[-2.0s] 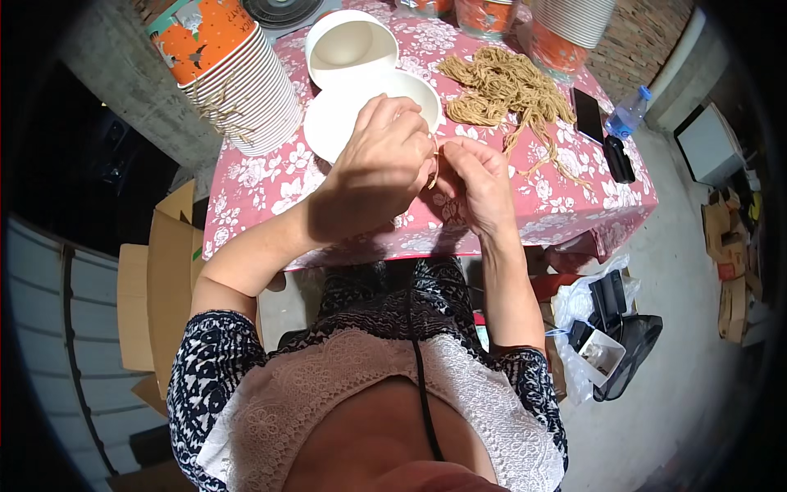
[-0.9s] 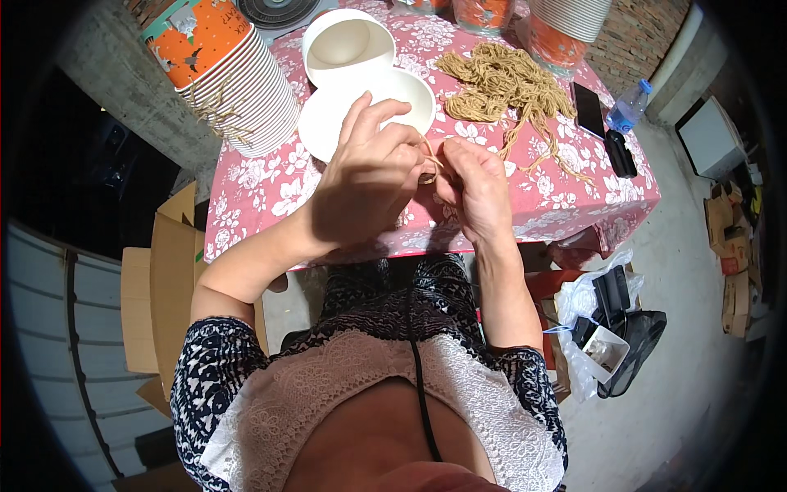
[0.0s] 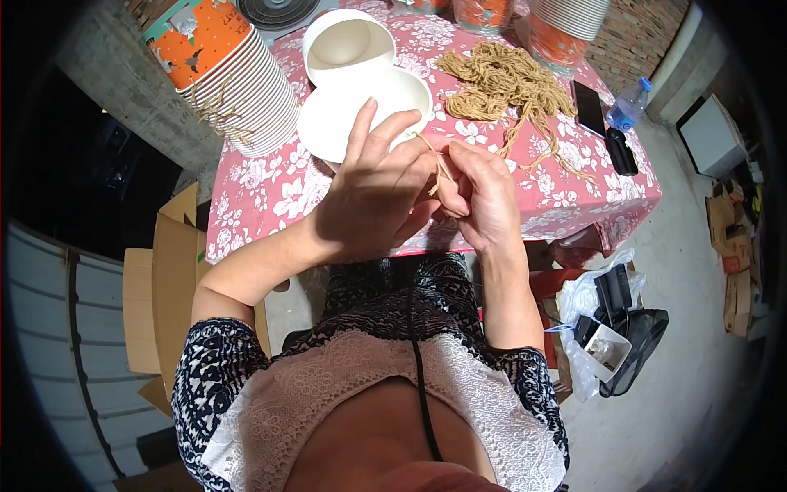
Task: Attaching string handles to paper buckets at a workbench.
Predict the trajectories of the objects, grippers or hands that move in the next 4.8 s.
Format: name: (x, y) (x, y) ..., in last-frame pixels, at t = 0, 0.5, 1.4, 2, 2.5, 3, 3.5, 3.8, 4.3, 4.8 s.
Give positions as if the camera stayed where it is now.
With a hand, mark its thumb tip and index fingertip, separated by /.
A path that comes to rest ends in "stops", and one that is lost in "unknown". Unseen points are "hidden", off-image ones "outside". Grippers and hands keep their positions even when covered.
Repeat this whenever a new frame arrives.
orange paper bucket with white interior: (359, 111) (359, 111) (363, 113) (362, 118) (365, 117) (366, 121) (371, 129) (372, 128) (373, 126) (368, 119)
tan twine string: (439, 162) (438, 163) (417, 150) (425, 146) (426, 142) (425, 140) (420, 144) (420, 142) (432, 141) (426, 146)
left hand: (424, 199)/(431, 166) (431, 193)/(423, 174) (395, 179)/(399, 162) (416, 133)/(420, 126) (418, 136)/(416, 128) (409, 137)/(412, 132) (415, 138)/(413, 144) (421, 134)/(417, 139) (411, 145)/(424, 136) (411, 136)/(422, 128)
right hand: (458, 144)/(425, 141) (456, 144)/(425, 138) (423, 152)/(421, 160) (430, 153)/(430, 152) (427, 150)/(429, 145) (425, 145)/(427, 142) (423, 144)/(426, 141) (424, 151)/(428, 144) (445, 151)/(446, 145) (446, 147)/(443, 142)

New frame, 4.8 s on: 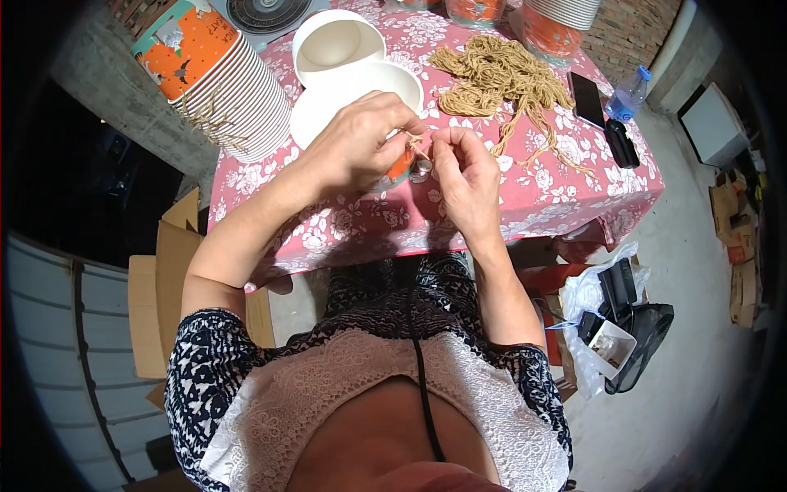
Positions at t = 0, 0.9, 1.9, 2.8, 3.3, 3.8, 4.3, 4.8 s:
tan twine string: (417, 145) (414, 151) (410, 142) (416, 160) (411, 154) (409, 150) (409, 143) (454, 137)
left hand: (401, 136)/(412, 128) (400, 138)/(408, 131) (399, 137)/(402, 130) (394, 148)/(396, 138) (385, 145)/(386, 136) (393, 140)/(386, 137) (355, 131)/(387, 98) (315, 149)/(317, 136)
right hand: (438, 146)/(435, 141) (422, 155)/(419, 163) (407, 148)/(405, 152) (435, 171)/(429, 180) (441, 183)/(430, 174) (415, 161)/(418, 153) (436, 171)/(426, 165) (498, 164)/(489, 142)

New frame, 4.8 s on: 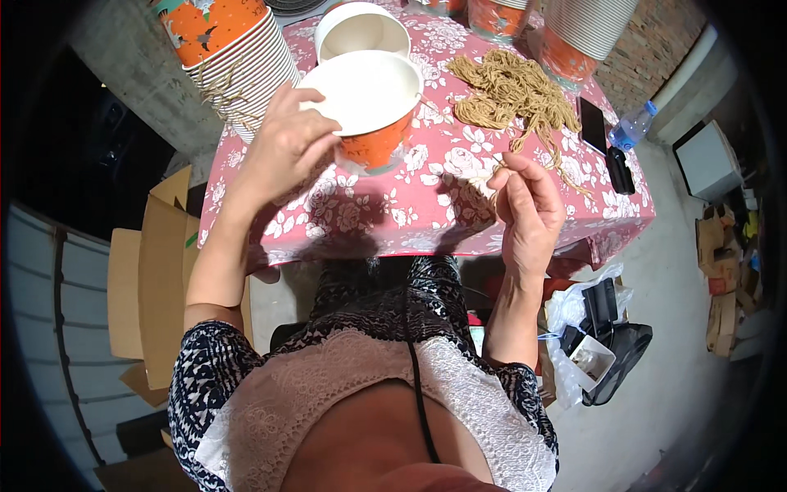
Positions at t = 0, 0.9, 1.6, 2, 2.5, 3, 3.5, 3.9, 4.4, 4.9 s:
orange paper bucket with white interior: (364, 108) (387, 153) (378, 148) (377, 146) (406, 120) (385, 122) (388, 125) stops
tan twine string: (473, 145) (445, 53) (452, 49) (478, 52) (463, 50) (418, 104) (436, 115) (436, 105) (433, 125) (434, 107)
left hand: (330, 138)/(334, 125) (445, 81)/(440, 86) (430, 88)/(423, 93) (433, 89)/(416, 103) (348, 82)/(350, 84) (303, 107)/(312, 105) (433, 250)/(441, 253) (412, 250)/(414, 253) (376, 211)/(381, 209) (375, 152)/(381, 147)
right hand: (512, 176)/(506, 155) (467, 15)/(443, 1) (485, 12)/outside outside (544, 29)/(523, 3) (505, 143)/(466, 126) (512, 161)/(489, 147) (468, 186)/(463, 158) (428, 229)/(420, 225) (440, 154)/(438, 126)

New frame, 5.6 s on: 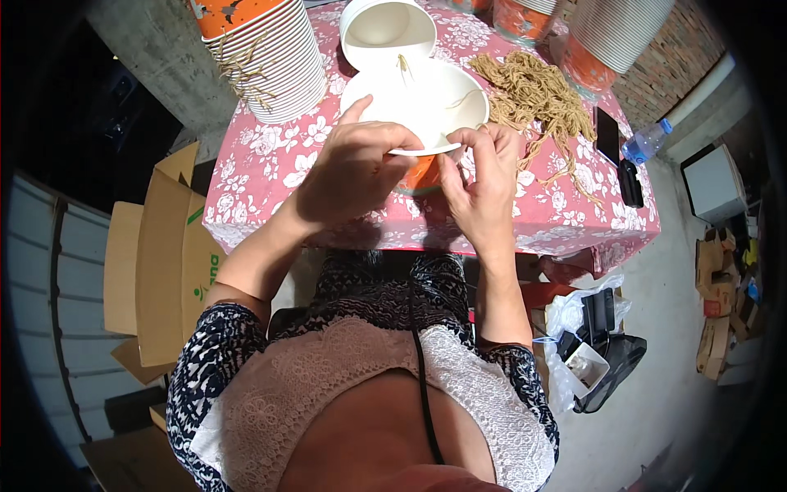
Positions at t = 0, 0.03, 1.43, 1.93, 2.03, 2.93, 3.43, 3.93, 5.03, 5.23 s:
orange paper bucket with white interior: (414, 121) (415, 120) (418, 113) (422, 113) (423, 111) (427, 124) (423, 125) (425, 126) stops
tan twine string: (464, 98) (464, 98) (479, 98) (473, 148) (473, 149) (469, 148) (465, 145) (468, 143) (474, 138) (479, 131)
left hand: (410, 157)/(411, 154) (410, 161)/(412, 155) (411, 234)/(418, 213) (455, 166)/(459, 154) (453, 166)/(452, 163) (428, 161)/(421, 160) (428, 133)/(428, 126) (450, 158)/(445, 150) (465, 113)/(454, 134) (465, 121)/(461, 129)
right hand: (448, 157)/(458, 136) (447, 158)/(457, 137) (509, 164)/(503, 153) (499, 176)/(491, 167) (482, 172)/(485, 159) (463, 184)/(471, 180) (461, 182)/(468, 178) (460, 178)/(466, 174) (485, 171)/(490, 149) (498, 171)/(498, 144)

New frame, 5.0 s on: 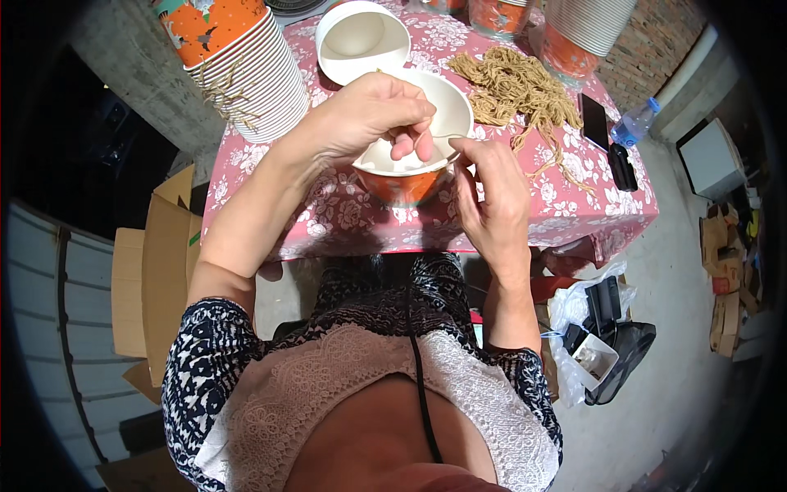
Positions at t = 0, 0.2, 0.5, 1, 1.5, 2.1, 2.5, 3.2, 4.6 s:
tan twine string: (445, 137) (450, 129) (454, 134) (460, 128) (454, 142) (443, 154) (440, 150) (442, 155) (452, 149)
left hand: (433, 113)/(425, 135) (434, 121)/(433, 129) (438, 140)/(443, 135) (445, 136)/(443, 140) (445, 141)/(444, 138) (447, 140)/(443, 138) (446, 145)/(446, 138) (445, 149)/(449, 141) (445, 151)/(447, 146)
right hand: (462, 168)/(462, 145) (475, 167)/(469, 139) (467, 145)/(459, 119) (479, 136)/(477, 124) (464, 137)/(469, 138) (441, 172)/(448, 168) (435, 165)/(440, 159) (467, 156)/(469, 134) (453, 152)/(457, 146)

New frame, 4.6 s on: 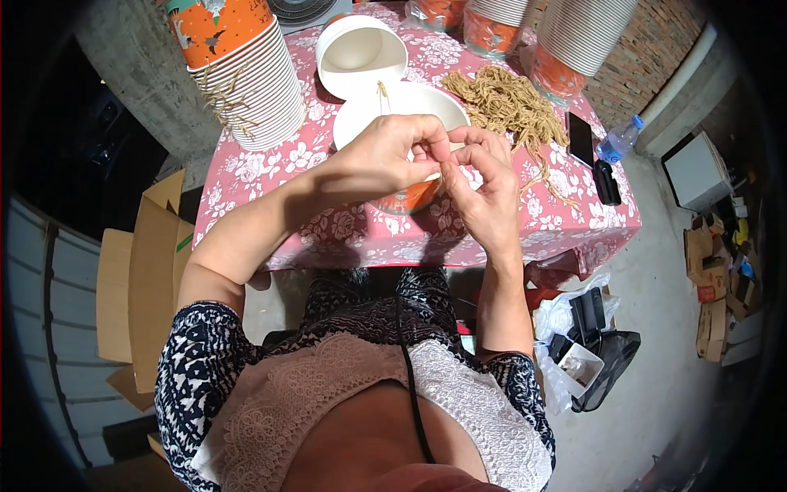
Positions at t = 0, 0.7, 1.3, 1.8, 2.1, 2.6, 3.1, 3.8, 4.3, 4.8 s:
tan twine string: (446, 166) (455, 180) (445, 172) (444, 162) (451, 148) (447, 158) (443, 155) stops
left hand: (440, 167)/(442, 162) (434, 171)/(435, 161) (442, 166)/(442, 158) (433, 150)/(448, 148) (428, 145)/(450, 139) (426, 140)/(447, 128) (433, 173)/(425, 173) (423, 174)/(421, 176) (414, 172)/(409, 173) (424, 171)/(414, 171)
right hand: (447, 168)/(451, 163) (461, 152)/(461, 150) (450, 176)/(455, 159) (438, 171)/(460, 143) (440, 166)/(461, 134) (443, 166)/(447, 165) (446, 165)/(449, 168) (448, 173)/(448, 174) stops

